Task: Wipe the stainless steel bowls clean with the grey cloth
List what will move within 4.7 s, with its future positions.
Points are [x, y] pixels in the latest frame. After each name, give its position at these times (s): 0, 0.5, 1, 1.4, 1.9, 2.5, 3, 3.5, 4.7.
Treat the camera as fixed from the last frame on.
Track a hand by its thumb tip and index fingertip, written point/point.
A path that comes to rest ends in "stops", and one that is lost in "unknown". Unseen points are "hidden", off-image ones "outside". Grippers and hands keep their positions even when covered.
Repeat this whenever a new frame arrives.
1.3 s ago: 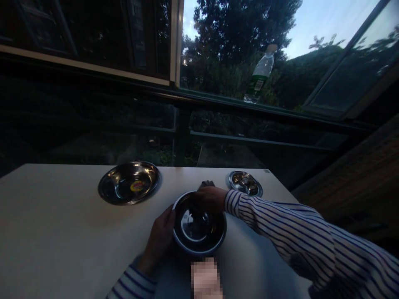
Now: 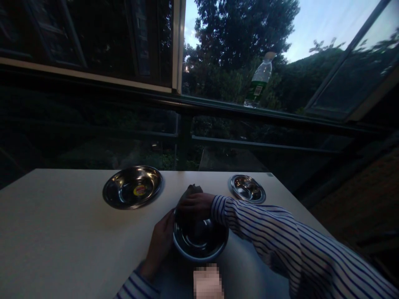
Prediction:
grey cloth: [190, 194] [183, 243] [193, 189] [189, 195] [196, 197] [207, 197] [223, 215] [216, 205] [212, 244]
right hand: [186, 216]/[181, 217] [190, 248]/[188, 247] [198, 198]/[190, 192] [189, 201]/[185, 199] [197, 201]/[193, 198] [207, 204]/[201, 201] [223, 213]/[213, 207] [217, 209]/[206, 203] [212, 266]/[200, 256]

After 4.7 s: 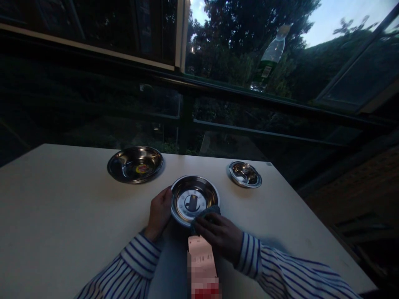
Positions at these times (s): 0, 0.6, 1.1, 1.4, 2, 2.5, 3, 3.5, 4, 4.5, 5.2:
grey cloth: [206, 217] [202, 217] [197, 212] [197, 210] [184, 209] [175, 204] [175, 192] [183, 182] [197, 177] [218, 189] [234, 223]
left hand: [174, 189]/[178, 187] [172, 190]/[178, 188] [170, 193]/[176, 188] [170, 194]/[176, 189] [173, 196]/[180, 190] [168, 191]/[179, 195] [170, 189]/[181, 197] [173, 191]/[181, 192] [173, 190]/[181, 192] [167, 188]/[172, 190] [223, 211]/[221, 198]
right hand: [204, 233]/[194, 225] [194, 239]/[186, 228] [186, 231]/[179, 219] [191, 227]/[182, 219] [179, 227]/[172, 210] [178, 219]/[169, 208] [178, 202]/[171, 193] [187, 187]/[183, 184] [198, 181]/[196, 179] [214, 175]/[213, 165] [234, 205]/[227, 192]

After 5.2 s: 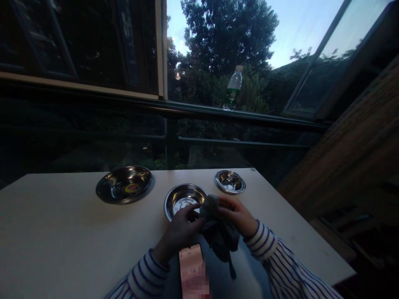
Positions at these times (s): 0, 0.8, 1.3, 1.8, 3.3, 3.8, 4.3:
grey cloth: [219, 228] [230, 239] [231, 240] [228, 238] stops
medium steel bowl: [186, 204] [186, 204] [186, 204] [188, 207] [195, 186] stops
left hand: [209, 218]/[208, 207] [214, 231]/[217, 223] [169, 209]/[168, 209] [167, 201]/[170, 205] [180, 191]/[181, 190] unknown
right hand: [217, 210]/[212, 200] [238, 231]/[233, 222] [239, 220]/[235, 215] [212, 207]/[210, 214] [208, 183]/[208, 183] [208, 182]/[209, 180] [229, 185]/[227, 177]

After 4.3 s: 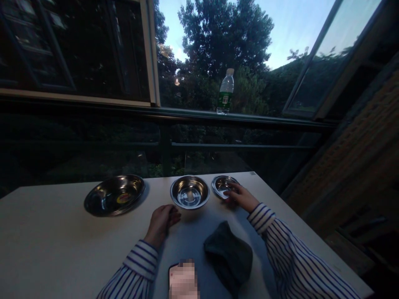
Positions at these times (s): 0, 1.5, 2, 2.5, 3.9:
small steel bowl: [226, 187] [226, 188] [230, 187] [231, 180] [194, 187]
left hand: [176, 206]/[177, 207] [219, 193]/[218, 189] [221, 190]/[221, 185] [219, 183]/[219, 181] [178, 188]/[180, 198]
right hand: [225, 193]/[225, 184] [238, 182]/[238, 181] unknown

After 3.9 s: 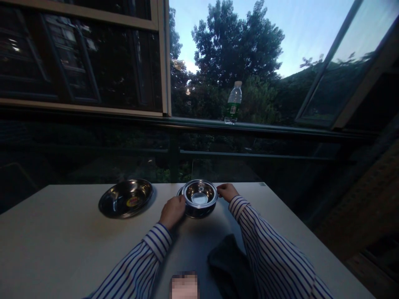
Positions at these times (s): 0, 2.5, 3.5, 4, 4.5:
medium steel bowl: [196, 205] [196, 202] [203, 201] [226, 198] [238, 198]
small steel bowl: [200, 194] [196, 199] [203, 197] [227, 195] [239, 194]
left hand: [184, 195]/[186, 205] [181, 202]/[180, 204] [189, 198]/[191, 202] [213, 196]/[215, 198] [225, 197]/[226, 198]

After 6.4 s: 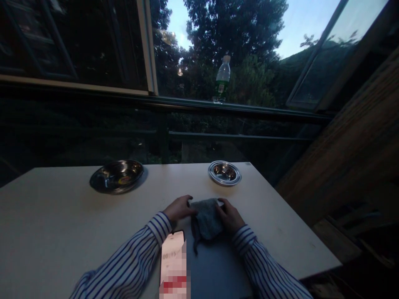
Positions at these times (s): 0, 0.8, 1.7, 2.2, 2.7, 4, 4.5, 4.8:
grey cloth: [207, 219] [210, 217] [198, 221] [190, 220] stops
steel bowl with yellow sticker: [117, 177] [117, 177] [117, 177] [117, 177] [120, 180] [112, 167] [134, 175] [154, 183]
left hand: [196, 211]/[193, 200] [158, 224]/[161, 221] [137, 214]/[141, 215] [91, 184]/[95, 185] [96, 183]/[101, 185] [87, 172]/[93, 174] [105, 172]/[111, 180] [130, 179]/[135, 184]
right hand: [216, 206]/[215, 202] [224, 206]/[222, 199] [203, 203]/[201, 201] [169, 187]/[167, 188] [147, 172]/[149, 172] [141, 164]/[148, 165] [161, 166]/[162, 168] [181, 177]/[179, 176]

